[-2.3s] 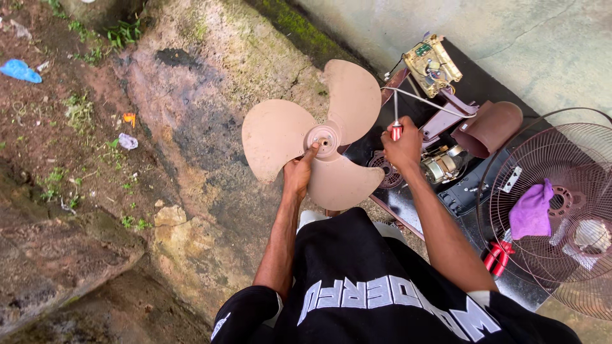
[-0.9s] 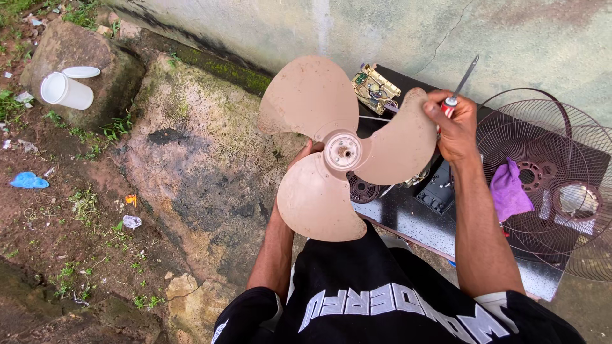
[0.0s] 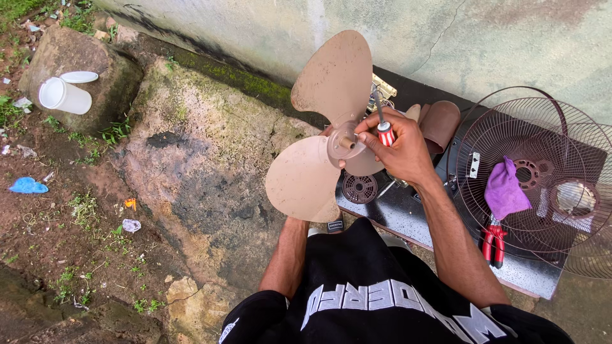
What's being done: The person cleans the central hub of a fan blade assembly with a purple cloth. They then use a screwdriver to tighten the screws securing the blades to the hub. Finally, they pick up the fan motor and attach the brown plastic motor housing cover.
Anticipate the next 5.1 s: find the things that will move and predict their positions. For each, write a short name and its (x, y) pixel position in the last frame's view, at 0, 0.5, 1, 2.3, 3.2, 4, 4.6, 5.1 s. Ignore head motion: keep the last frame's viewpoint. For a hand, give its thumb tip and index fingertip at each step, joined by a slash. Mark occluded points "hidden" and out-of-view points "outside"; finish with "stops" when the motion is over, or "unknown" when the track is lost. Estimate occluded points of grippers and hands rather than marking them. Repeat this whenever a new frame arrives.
beige three-blade fan propeller: (345, 142) (352, 144) (357, 148) (356, 142) (355, 152) (358, 150) (362, 150) (366, 149)
screwdriver with stars-and-stripes handle: (384, 127) (379, 131) (386, 128) (384, 143) (392, 137) (376, 143) (376, 144) (381, 142)
left hand: (324, 151)/(329, 146) (333, 156)/(337, 152) (339, 157)/(342, 154) (342, 152)/(345, 150) (344, 156)/(349, 146) (352, 157)/(354, 154) (356, 156)/(358, 153) (361, 153)/(361, 152)
right hand: (360, 137)/(360, 132) (358, 137)/(358, 131) (361, 139)/(370, 133) (369, 151)/(374, 143) (370, 146)/(370, 142) (362, 148)/(364, 141) (362, 149)/(363, 141) (368, 149)/(371, 140)

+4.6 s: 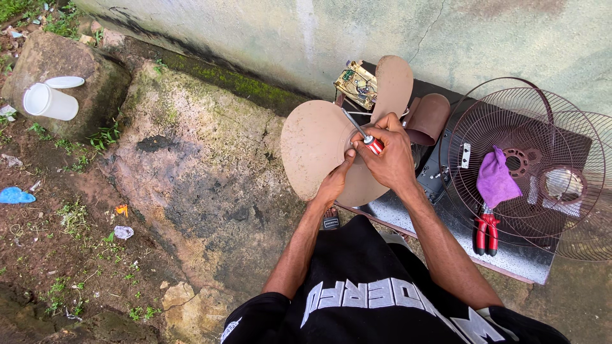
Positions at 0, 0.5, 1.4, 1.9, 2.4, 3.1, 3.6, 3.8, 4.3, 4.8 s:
beige three-blade fan propeller: (356, 146) (360, 145) (354, 148) (343, 140) (340, 139) (338, 138) (337, 135) (336, 135) (338, 133) (341, 126)
screwdriver with stars-and-stripes handle: (369, 140) (374, 138) (374, 133) (373, 149) (372, 150) (367, 149) (366, 140) (369, 141) (369, 147) (370, 159)
left hand: (350, 153)/(352, 150) (354, 149)/(355, 149) (346, 149)/(348, 148) (337, 145)/(333, 143) (334, 144)/(331, 144) (331, 144)/(326, 147) (330, 144)/(326, 148) (331, 143)/(329, 145) (332, 141)/(327, 142) (340, 129)/(335, 128)
right hand: (355, 145)/(356, 137) (361, 144)/(364, 136) (366, 150)/(375, 126) (381, 158)/(378, 143) (381, 160)/(379, 144) (387, 157)/(393, 139) (395, 138)/(402, 128) (393, 138)/(403, 126) (398, 138)/(398, 142) (376, 166)/(371, 173)

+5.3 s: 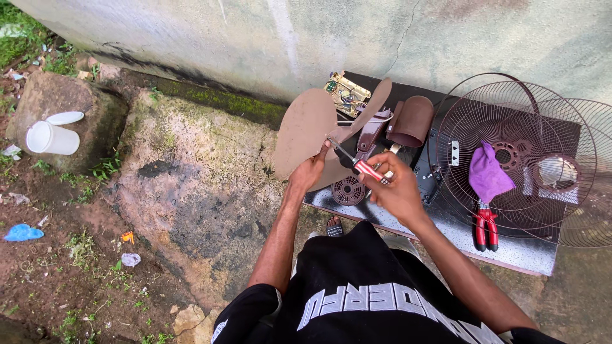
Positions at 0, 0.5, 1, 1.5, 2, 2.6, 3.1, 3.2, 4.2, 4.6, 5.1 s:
beige three-blade fan propeller: (333, 138) (333, 136) (332, 137) (334, 137) (333, 136) (336, 136) (339, 141) (338, 144) (331, 140) (346, 144) (433, 159)
screwdriver with stars-and-stripes handle: (361, 165) (362, 167) (361, 162) (358, 164) (362, 165) (362, 163) (363, 170) (363, 169) (368, 166) (432, 162) (528, 192)
left hand: (328, 144)/(324, 144) (331, 143)/(329, 143) (329, 143)/(327, 142) (330, 144)/(327, 145) (331, 142)/(327, 141) (333, 143)/(329, 146) (336, 146)/(333, 149) (336, 149)/(333, 152) (335, 145)/(329, 146) (350, 143)/(342, 147) (448, 167)/(441, 164)
right hand: (363, 175)/(365, 168) (362, 182)/(362, 167) (365, 176)/(364, 159) (364, 175)/(362, 158) (365, 174)/(365, 158) (362, 179)/(354, 158) (368, 171)/(358, 160) (366, 176)/(361, 160) (365, 173)/(361, 157) (420, 174)/(428, 160) (503, 190)/(509, 188)

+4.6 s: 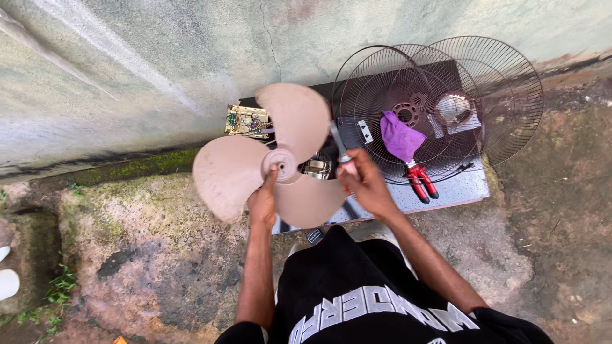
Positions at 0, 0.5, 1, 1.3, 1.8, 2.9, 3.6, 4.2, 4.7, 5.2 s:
beige three-blade fan propeller: (280, 165) (359, 146) (392, 142) (389, 142) (406, 131) (419, 113) (436, 106) (428, 114) stops
screwdriver with stars-and-stripes handle: (345, 161) (432, 152) (435, 134) (429, 134) (431, 130) (473, 136) (497, 130) (450, 110) (448, 117) (448, 117)
left hand: (275, 170)/(275, 172) (367, 153)/(364, 150) (398, 149)/(395, 147) (391, 151)/(388, 147) (412, 144)/(405, 117) (438, 109)/(421, 102) (459, 105)/(448, 93) (370, 163)/(365, 158) (322, 162)/(341, 140) (245, 187)/(280, 151)
right hand: (340, 175)/(341, 160) (414, 158)/(418, 153) (419, 141)/(423, 128) (418, 141)/(421, 124) (423, 131)/(417, 133) (477, 118)/(471, 115) (489, 144)/(493, 125) (456, 127)/(458, 104) (458, 106)/(442, 97) (378, 136)/(332, 133)

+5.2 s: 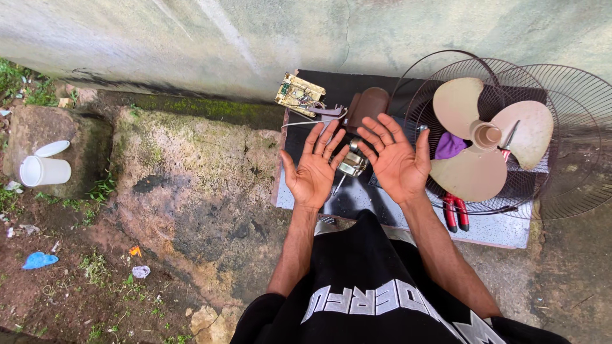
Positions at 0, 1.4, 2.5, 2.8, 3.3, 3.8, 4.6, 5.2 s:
metal fan motor: (353, 161) (353, 161) (353, 161) (353, 161) (353, 161) (351, 146) stops
cream circuit board panel with wires: (300, 95) (300, 95) (300, 95) (300, 95) (300, 95) (300, 95) (292, 86) (286, 86)
left hand: (278, 149)/(322, 122) (277, 144)/(303, 136) (302, 131)/(311, 131) (315, 152)/(314, 149) (323, 143)/(318, 136) (335, 132)/(317, 122) (330, 134)/(318, 124) (329, 132)/(321, 124)
right hand: (431, 130)/(381, 115) (397, 125)/(364, 121) (396, 124)/(370, 119) (394, 125)/(370, 126) (374, 145)/(378, 140) (343, 150)/(370, 141) (338, 153)/(365, 145) (336, 154)/(358, 143)

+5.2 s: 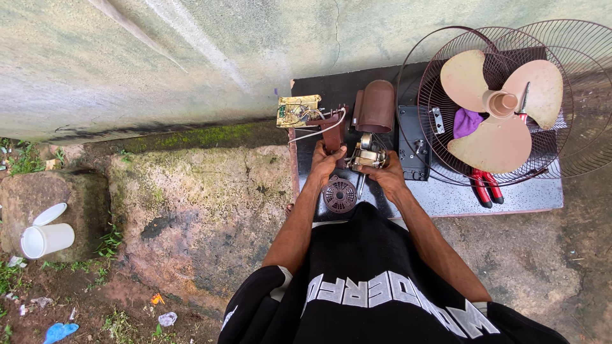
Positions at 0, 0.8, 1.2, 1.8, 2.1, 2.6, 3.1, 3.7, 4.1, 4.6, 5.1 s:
brown plastic motor housing cover: (375, 106) (375, 106) (375, 106) (378, 101) (373, 97) (371, 64) (316, 87) (317, 91) (344, 96) (356, 107) (366, 118)
brown plastic fan neck bracket: (332, 133) (330, 133) (332, 134) (331, 128) (331, 128) (340, 142) (336, 137) (336, 138) (338, 150) hidden hidden
left hand: (346, 148)/(335, 141) (338, 150)/(328, 145) (337, 152)/(319, 146) (390, 113)/(369, 76) (387, 114)/(362, 74) (382, 75)/(339, 49) (296, 89)/(303, 86) (291, 92)/(309, 90) (355, 117)/(308, 81) (372, 130)/(329, 84) (377, 135)/(338, 94)
right hand: (359, 169)/(378, 154) (357, 168)/(372, 153) (360, 169)/(374, 155) (359, 168)/(375, 154) (359, 170)/(377, 152) (360, 172)/(378, 147) (359, 174)/(379, 143) (359, 174)/(380, 143) (356, 171)/(379, 136) (359, 171)/(384, 133) (360, 169)/(394, 129)

